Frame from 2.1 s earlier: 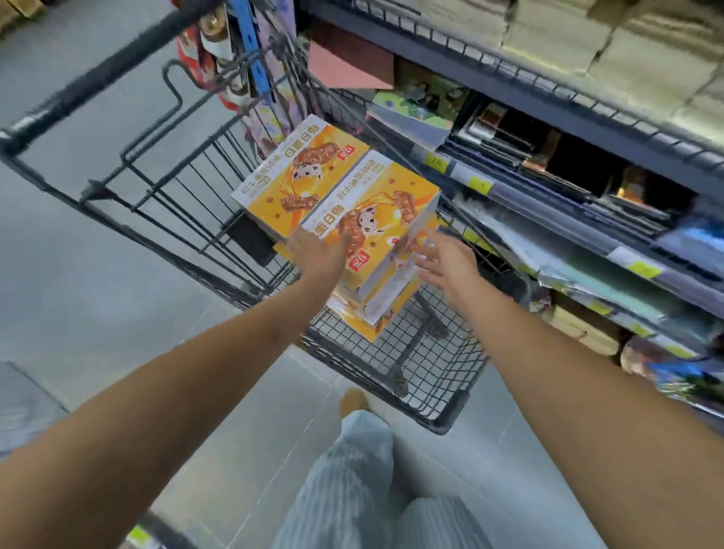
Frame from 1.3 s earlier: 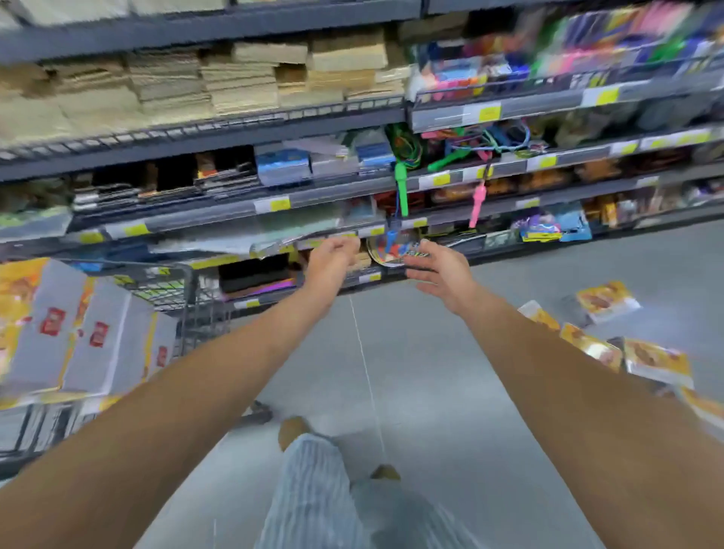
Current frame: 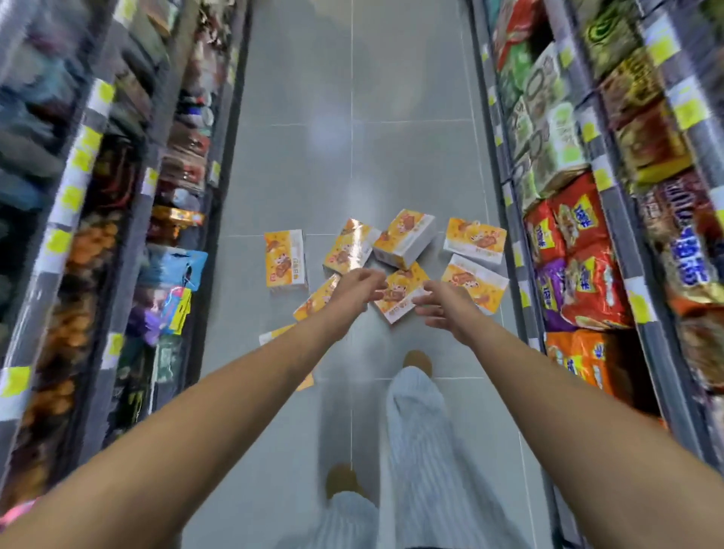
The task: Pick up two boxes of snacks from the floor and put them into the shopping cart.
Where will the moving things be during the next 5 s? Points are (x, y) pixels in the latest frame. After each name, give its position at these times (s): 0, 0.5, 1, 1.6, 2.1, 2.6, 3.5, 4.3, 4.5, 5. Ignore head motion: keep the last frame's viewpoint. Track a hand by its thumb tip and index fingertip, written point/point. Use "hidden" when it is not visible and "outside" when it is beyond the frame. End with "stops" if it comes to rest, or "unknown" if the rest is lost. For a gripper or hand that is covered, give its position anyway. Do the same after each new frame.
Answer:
yellow and white snack box: (405, 238) (405, 238) (405, 238) (408, 232) (401, 235) (393, 249) (248, 534) outside outside outside
left hand: (385, 271)/(385, 276) (421, 202)/(425, 207) (397, 230)/(396, 238) (392, 242)/(392, 252) (382, 225)/(387, 233) (373, 245)/(380, 259) outside outside outside unknown
right hand: (422, 283)/(419, 289) (451, 214)/(451, 217) (416, 239)/(416, 246) (405, 241)/(411, 246) (411, 240)/(408, 246) (413, 246)/(407, 255) (237, 546)/(250, 507) outside outside outside

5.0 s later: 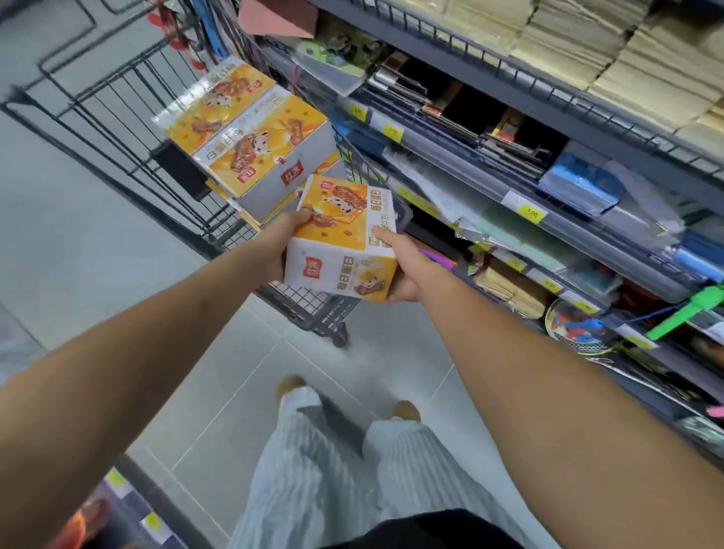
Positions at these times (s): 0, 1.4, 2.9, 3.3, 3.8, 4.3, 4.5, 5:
yellow and white snack box: (343, 235) (344, 255) (335, 253) stops
left hand: (315, 214)/(320, 232) (310, 246)/(308, 264) outside/(470, 535) outside outside outside outside outside
right hand: (369, 232)/(364, 253) (332, 263)/(336, 271) outside outside outside outside outside outside

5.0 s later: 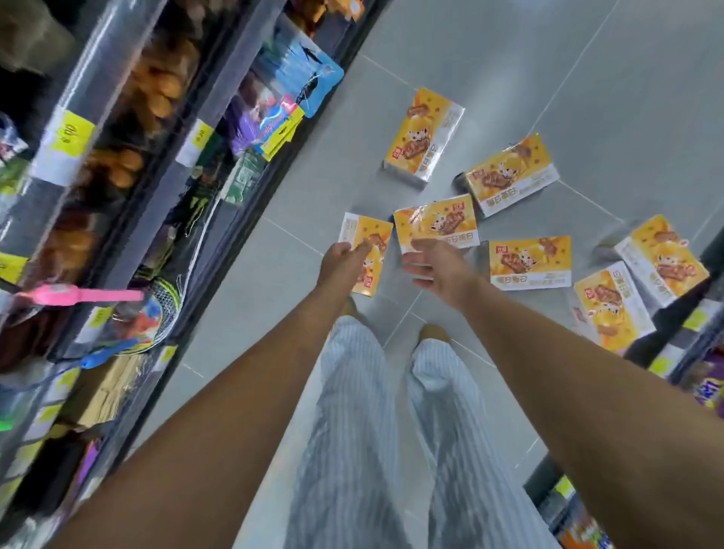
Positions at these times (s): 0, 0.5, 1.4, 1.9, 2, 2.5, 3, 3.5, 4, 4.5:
yellow and white snack box: (364, 251) (364, 251) (365, 257) (372, 276) (372, 275) (310, 348) outside outside outside outside
left hand: (368, 242)/(364, 251) (350, 251)/(339, 256) (350, 262)/(349, 267) (358, 279)/(356, 289) (355, 280)/(359, 289) (277, 364)/(301, 366) outside outside outside outside
right hand: (414, 246)/(405, 247) (376, 258)/(376, 259) (367, 268)/(378, 267) (380, 270)/(391, 273) (381, 268)/(392, 270) (316, 343)/(344, 323) outside/(168, 544) outside outside outside

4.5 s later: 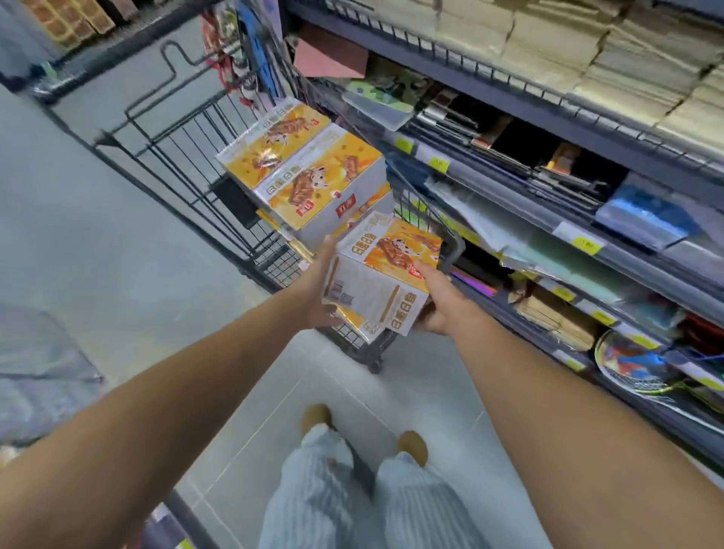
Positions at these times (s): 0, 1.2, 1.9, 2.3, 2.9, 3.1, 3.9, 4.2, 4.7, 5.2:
left hand: (333, 239)/(348, 268) (354, 266)/(352, 275) (521, 299)/(517, 298) outside outside outside outside outside outside outside
right hand: (410, 260)/(399, 282) (390, 275)/(390, 282) (555, 329)/(534, 329) outside outside outside outside outside outside outside

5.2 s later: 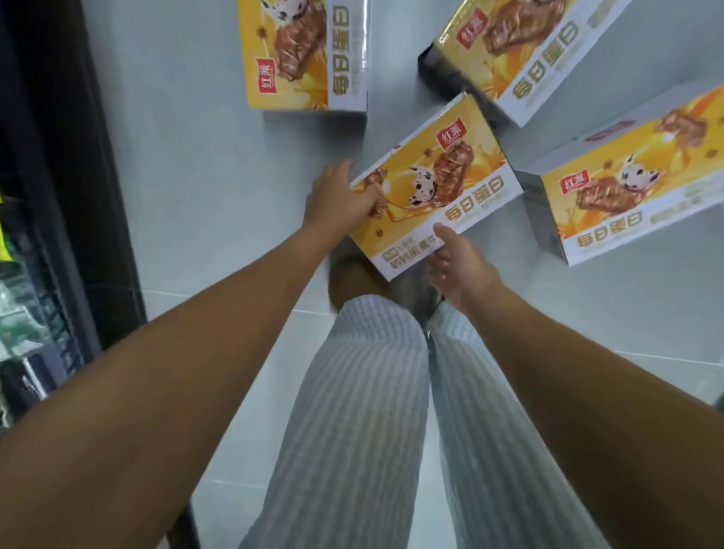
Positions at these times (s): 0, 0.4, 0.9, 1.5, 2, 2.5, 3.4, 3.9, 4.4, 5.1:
yellow and white snack box: (436, 187) (432, 187) (400, 233) outside outside outside outside outside outside outside
left hand: (383, 179)/(351, 159) (392, 178)/(382, 202) (368, 243)/(344, 258) outside unknown
right hand: (433, 232)/(427, 238) (424, 229)/(419, 220) (431, 236)/(447, 245) unknown

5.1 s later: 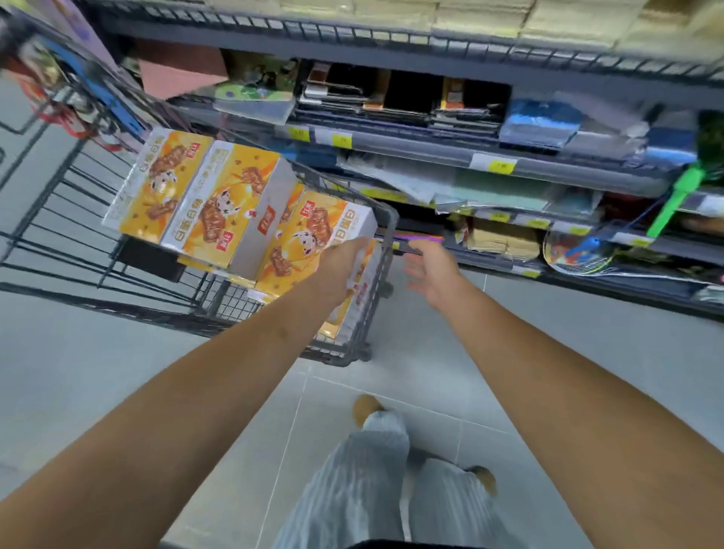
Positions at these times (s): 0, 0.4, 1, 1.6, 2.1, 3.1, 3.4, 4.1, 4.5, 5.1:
left hand: (369, 239)/(352, 248) (611, 289)/(582, 288) outside outside outside outside outside outside outside outside
right hand: (407, 247)/(403, 249) (661, 317)/(645, 317) outside outside outside outside outside outside outside outside

